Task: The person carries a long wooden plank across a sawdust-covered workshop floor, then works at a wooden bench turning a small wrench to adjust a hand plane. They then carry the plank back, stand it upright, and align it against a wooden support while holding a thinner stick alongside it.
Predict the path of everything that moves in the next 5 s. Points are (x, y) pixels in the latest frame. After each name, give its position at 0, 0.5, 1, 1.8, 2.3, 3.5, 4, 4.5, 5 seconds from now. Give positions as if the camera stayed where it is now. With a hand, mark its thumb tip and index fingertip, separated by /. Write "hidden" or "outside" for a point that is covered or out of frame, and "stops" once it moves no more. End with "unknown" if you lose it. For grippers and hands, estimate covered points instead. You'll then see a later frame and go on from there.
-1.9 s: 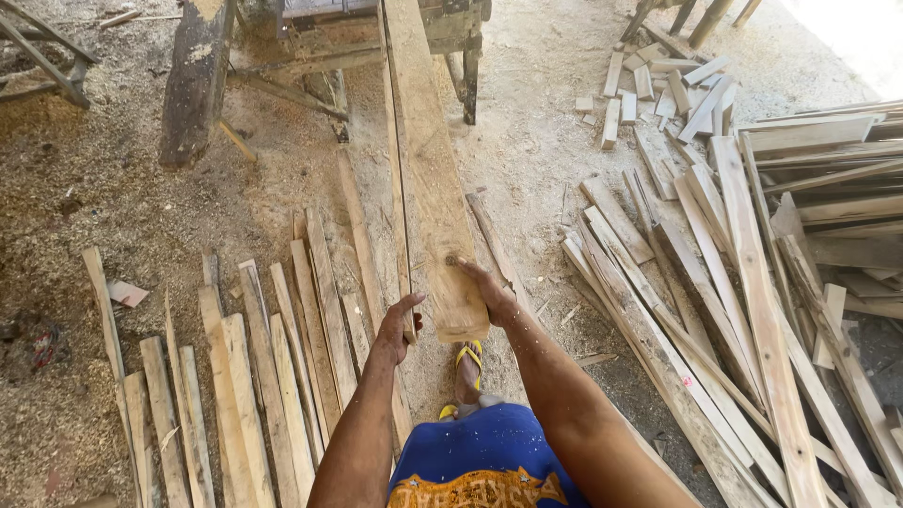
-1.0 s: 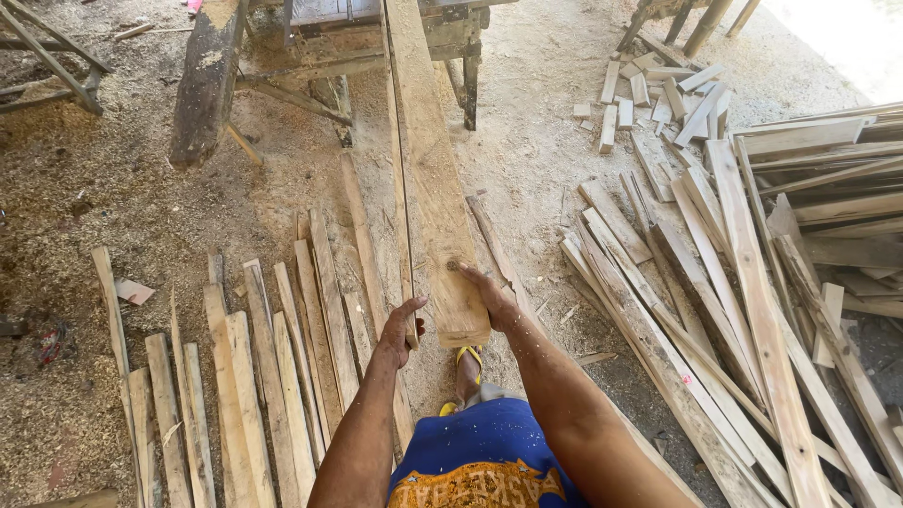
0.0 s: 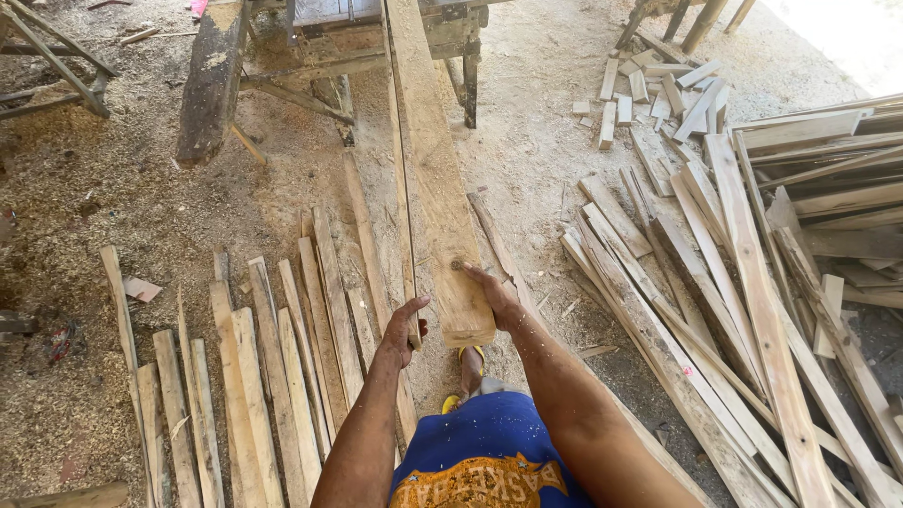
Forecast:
thick wooden plank: (435, 161) (434, 165) (435, 167) (436, 176) (436, 185) (449, 209) (451, 228) (459, 254) (458, 264)
thin wooden slat: (401, 175) (402, 179) (402, 181) (403, 188) (404, 197) (419, 216) (425, 242) (434, 266) (432, 275)
left hand: (424, 300)/(422, 303) (425, 305)/(420, 306) (427, 310)/(422, 309) (429, 318)/(425, 320) (434, 326)/(428, 323) (451, 359)/(449, 354) (468, 407)/(469, 399) (489, 454)/(499, 440) (478, 455)/(494, 442)
right hand: (466, 265)/(452, 286) (469, 269)/(453, 287) (470, 275)/(455, 292) (470, 284)/(453, 302) (472, 292)/(454, 310) (483, 326)/(465, 343) (495, 365)/(477, 379) (516, 411)/(492, 420) (514, 422)/(495, 422)

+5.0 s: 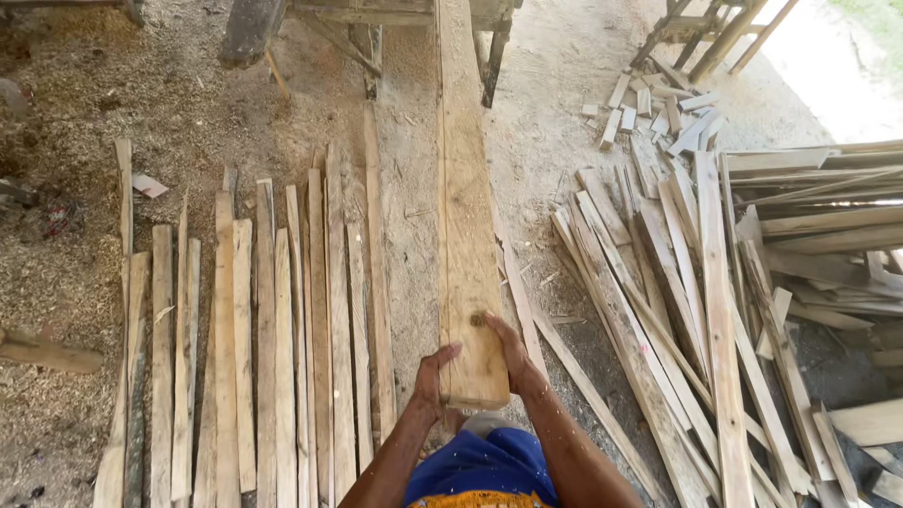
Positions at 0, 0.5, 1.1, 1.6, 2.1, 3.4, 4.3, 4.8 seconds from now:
thick wooden plank: (466, 172) (467, 150) (468, 145) (468, 168) (474, 187) (464, 206) (446, 179) (442, 173)
thin wooden slat: (442, 176) (442, 152) (443, 147) (444, 172) (402, 206) (319, 295) stops
left hand: (452, 343)/(466, 341) (456, 306)/(470, 306) (459, 294)/(469, 298) (464, 336)/(479, 340) (386, 402)/(399, 398) (500, 430)/(457, 398) (421, 421)/(456, 417) (410, 411)/(446, 409)
right hand: (490, 313)/(472, 319) (489, 274)/(474, 282) (489, 264)/(470, 281) (497, 305)/(475, 318) (504, 352)/(483, 363) (487, 375)/(467, 383) (498, 378)/(480, 385) (480, 367)/(461, 390)

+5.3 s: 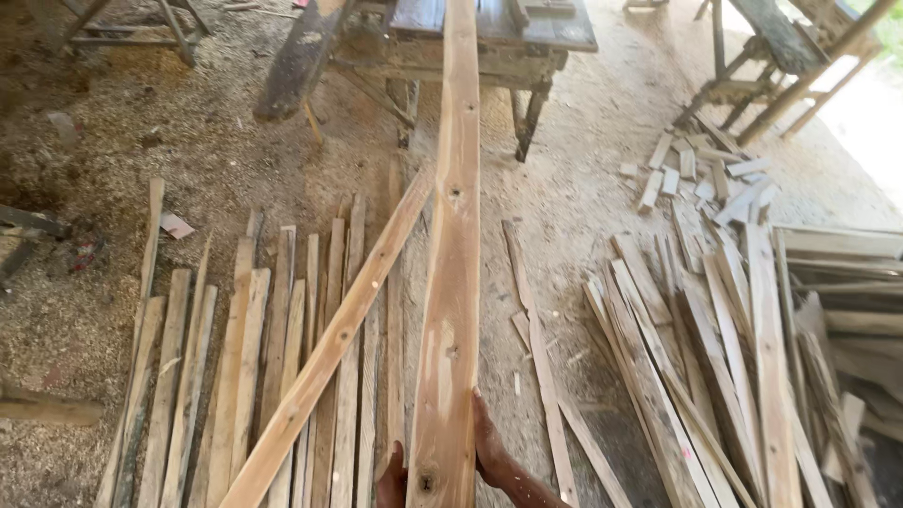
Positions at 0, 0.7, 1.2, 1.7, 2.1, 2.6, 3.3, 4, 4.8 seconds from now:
thick wooden plank: (456, 195) (453, 117) (457, 63) (453, 44) outside stops
left hand: (395, 437)/(422, 442) (409, 294)/(426, 300) (415, 203)/(427, 214) (419, 135)/(421, 153) (484, 131)/(470, 120) (556, 111)/(548, 113) (594, 65)/(586, 70) (569, 54)/(555, 56) (556, 44)/(536, 50)
right hand: (479, 395)/(465, 411) (468, 254)/(455, 271) (469, 173)/(464, 188) (456, 112)/(451, 135) (477, 115)/(477, 123) (571, 84)/(572, 91) (608, 48)/(605, 54) (577, 24)/(573, 28) (536, 20)/(526, 16)

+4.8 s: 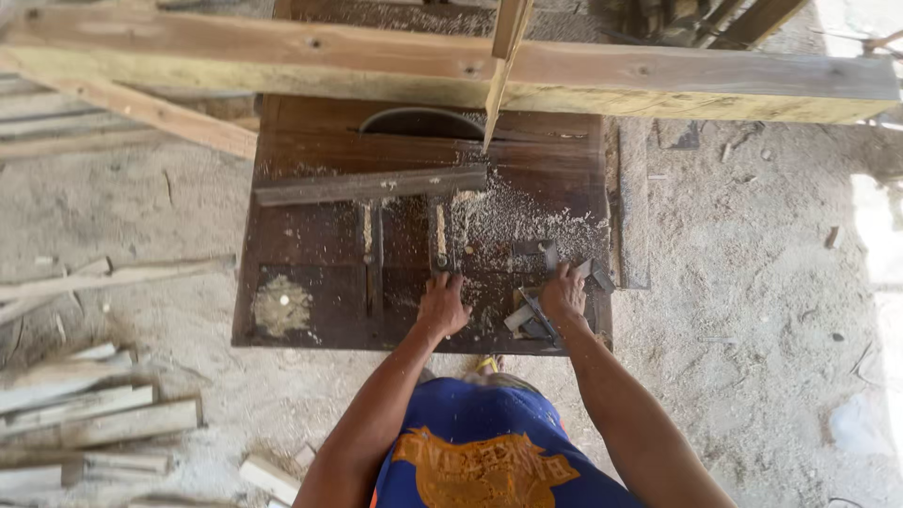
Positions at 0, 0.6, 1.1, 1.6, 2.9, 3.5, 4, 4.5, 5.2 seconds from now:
small metal wrench: hidden hidden hidden hidden (479, 263) (454, 272) (452, 297) (453, 304) (453, 256)
left hand: (470, 311)/(456, 276) (466, 312)/(453, 277) (466, 309)/(455, 274) (470, 311)/(460, 277) (449, 258)/(452, 267) (451, 251)/(447, 245) (455, 272)/(444, 275) (454, 271)/(450, 276) (448, 260)/(444, 266)
right hand: (546, 283)/(560, 265) (547, 281)/(567, 268) (530, 297)/(530, 286) (518, 299)/(513, 279) (476, 274)/(476, 260) (463, 274)/(460, 287) (446, 288)/(434, 296) (448, 305)/(448, 318) (467, 223)/(457, 224)

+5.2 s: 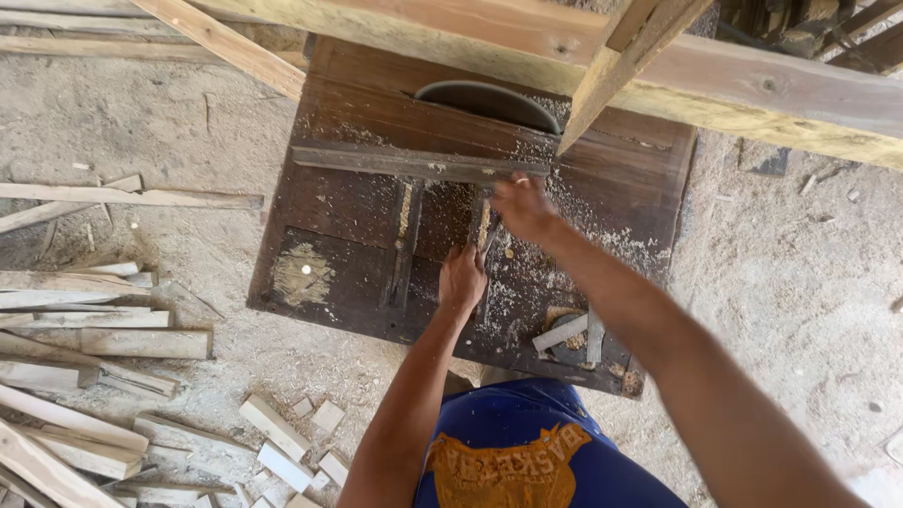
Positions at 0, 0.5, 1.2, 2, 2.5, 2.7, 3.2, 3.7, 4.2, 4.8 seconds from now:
small metal wrench: (487, 247) (468, 266) (479, 273) (499, 279) (568, 250) (535, 269) (413, 264) hidden hidden (420, 241)
left hand: (481, 251)/(476, 256) (401, 283)/(401, 278) (466, 284)/(470, 270) (479, 261)/(484, 249) (485, 262)/(489, 254) (493, 256)/(476, 260) (415, 246)/(420, 226) (418, 242)/(417, 247) (422, 245)/(420, 249) (415, 245)/(409, 252)
right hand: (509, 216)/(498, 214) (447, 299)/(428, 268) (486, 293)/(505, 285) (513, 299)/(511, 304) (573, 270)/(562, 282) (536, 290)/(526, 294) (393, 264)/(390, 266) (387, 259)/(364, 264) (405, 289)/(412, 300) (436, 226)/(450, 231)

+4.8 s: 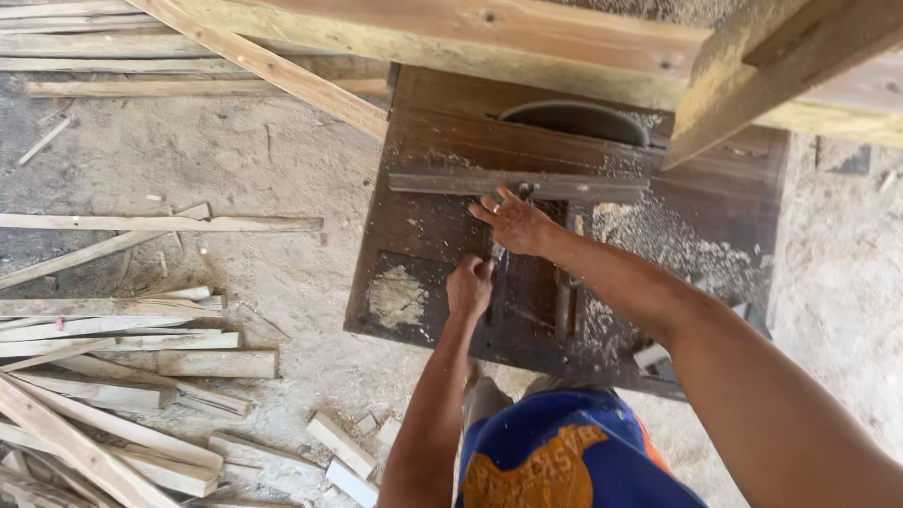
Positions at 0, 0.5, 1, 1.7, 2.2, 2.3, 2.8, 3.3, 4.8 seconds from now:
small metal wrench: (495, 257) (496, 258) (497, 264) (495, 276) (492, 286) (496, 280) (524, 225) (562, 286) (564, 266)
left hand: (490, 261)/(483, 268) (492, 262)/(489, 255) (500, 265)/(495, 262) (492, 267)/(485, 273) (496, 368)/(492, 370) (492, 350)/(487, 353) (507, 262)/(499, 256) (478, 258)/(472, 254) (519, 245)/(527, 252)
right hand: (515, 242)/(528, 246) (519, 211)/(538, 184) (514, 212)/(553, 175) (450, 229)/(446, 188) (476, 320)/(491, 325) (512, 318)/(496, 302) (551, 237)/(551, 233) (574, 300)/(577, 319) (567, 273)/(583, 264)

